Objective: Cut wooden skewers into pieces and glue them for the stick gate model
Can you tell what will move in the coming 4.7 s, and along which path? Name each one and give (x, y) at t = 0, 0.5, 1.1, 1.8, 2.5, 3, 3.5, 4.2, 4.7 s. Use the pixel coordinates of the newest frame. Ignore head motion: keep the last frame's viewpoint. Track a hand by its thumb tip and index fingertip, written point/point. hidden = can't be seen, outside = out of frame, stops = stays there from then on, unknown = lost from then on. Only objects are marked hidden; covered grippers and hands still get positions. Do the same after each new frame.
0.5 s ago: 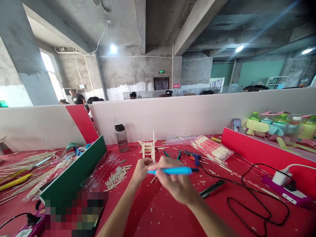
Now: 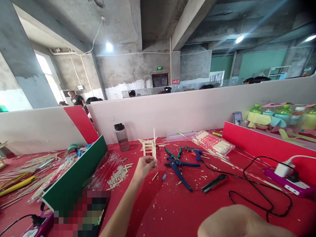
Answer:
blue pen: hidden hidden (167, 176) (171, 159) (172, 159) (172, 150) (171, 151) (174, 147) (170, 146)
small translucent blue pen cap: (164, 177) (164, 177) (162, 169) (160, 161) (160, 160) (158, 156) (160, 156) hidden hidden

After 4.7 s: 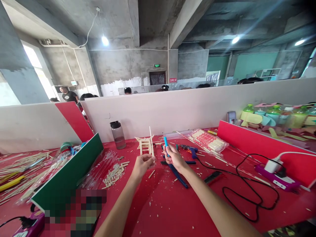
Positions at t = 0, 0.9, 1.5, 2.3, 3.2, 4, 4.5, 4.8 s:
blue pen: (166, 145) (157, 168) (155, 172) stops
long wooden skewer: (151, 142) (145, 140) (148, 142) (151, 144) (154, 148) stops
dark blue handled cutters: (175, 170) (175, 170) (174, 166) (163, 160) stops
left hand: (156, 157)/(154, 159) (150, 155)/(149, 156) (152, 156)/(150, 158) (153, 159)/(151, 161) (155, 163)/(152, 165) (155, 164)/(151, 165) (154, 163)/(150, 165) (152, 164)/(148, 166)
right hand: (165, 146)/(165, 150) (158, 162)/(157, 161) (173, 176)/(174, 159) (167, 162)/(163, 159) (164, 163)/(164, 166) (164, 164)/(163, 166) (160, 162)/(165, 168) (161, 161)/(166, 167)

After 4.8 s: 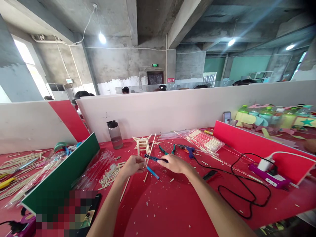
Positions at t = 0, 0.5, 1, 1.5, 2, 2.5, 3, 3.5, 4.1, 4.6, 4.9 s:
long wooden skewer: (151, 149) (152, 146) (149, 144) (147, 145) (136, 137) (157, 153) (159, 152) (158, 154) (162, 170) stops
dark blue handled cutters: (158, 159) (159, 157) (154, 162) (151, 162) (158, 157) (168, 153) (172, 156) stops
short wooden skewer piece: hidden (153, 187) (153, 187) (153, 187) (153, 187) (153, 187) (153, 187) (153, 187) (152, 187) (149, 161) (147, 160)
left hand: (149, 164)/(146, 166) (154, 179)/(150, 180) (146, 164)/(150, 158) (143, 163)/(147, 158) (141, 156)/(142, 151) (153, 169)/(154, 170) (155, 169)/(157, 170) (153, 176)/(153, 167) (153, 187)/(154, 186) (151, 163)/(149, 164) (150, 157)/(147, 158)
right hand: (158, 161)/(163, 167) (159, 158)/(162, 161) (156, 163)/(161, 166) (151, 164)/(158, 167) (158, 159)/(165, 163) (168, 156)/(172, 150) (161, 154)/(161, 154) (159, 161)/(158, 159) (158, 162)/(158, 163) (155, 157)/(152, 157) (149, 164)/(146, 154)

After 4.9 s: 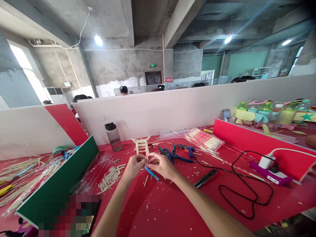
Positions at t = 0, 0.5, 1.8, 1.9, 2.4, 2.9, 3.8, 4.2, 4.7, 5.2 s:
short wooden skewer piece: (146, 180) (146, 180) (146, 180) (146, 180) (146, 180) (146, 180) (146, 180) (146, 180) (148, 170) (149, 164)
short wooden skewer piece: (147, 161) (148, 161) (147, 164) (147, 163) (147, 163) (137, 175) (138, 183) stops
left hand: (149, 158)/(147, 160) (149, 158)/(147, 160) (150, 163)/(148, 164) (150, 163)/(148, 164) (151, 163)/(148, 164) (139, 175)/(137, 178) (138, 181)/(138, 179) (132, 166)/(134, 166) (141, 168)/(141, 169) (151, 167)/(148, 167)
right hand: (148, 166)/(145, 156) (147, 168)/(144, 157) (147, 171)/(144, 159) (147, 171)/(145, 159) (147, 170)/(146, 159) (148, 166)/(147, 154) (153, 160)/(150, 158) (148, 177)/(144, 178) (149, 169)/(148, 171) (148, 165)/(149, 159)

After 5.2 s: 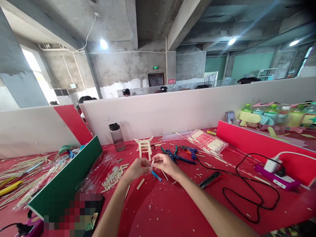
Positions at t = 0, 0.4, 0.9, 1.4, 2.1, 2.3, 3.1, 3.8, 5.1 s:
short wooden skewer piece: (152, 165) (154, 164) (154, 163) (154, 162) (157, 159) (160, 156) hidden hidden hidden
left hand: (154, 168)/(150, 168) (155, 168)/(153, 162) (154, 168)/(156, 156) (153, 167)/(156, 155) (136, 157)/(138, 155) (122, 167)/(122, 168) (140, 177)/(139, 176) (145, 185)/(145, 180) (131, 171)/(131, 173)
right hand: (151, 166)/(152, 160) (152, 162)/(153, 161) (153, 162)/(154, 159) (154, 159)/(155, 156) (156, 155)/(157, 154) (159, 151)/(160, 151) (166, 173)/(162, 172) (167, 174)/(161, 170) (163, 163)/(159, 158)

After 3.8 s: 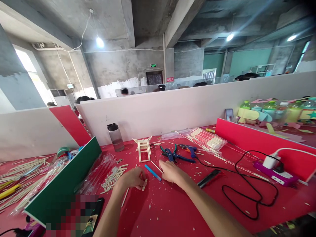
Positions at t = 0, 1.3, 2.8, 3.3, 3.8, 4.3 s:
left hand: (145, 184)/(144, 180) (130, 171)/(131, 173) (137, 144)/(138, 149) (134, 146)/(135, 151) (135, 147)/(136, 154) (131, 145)/(132, 150)
right hand: (167, 173)/(161, 169) (162, 162)/(158, 157) (161, 171)/(156, 168) (158, 172)/(152, 167) unknown

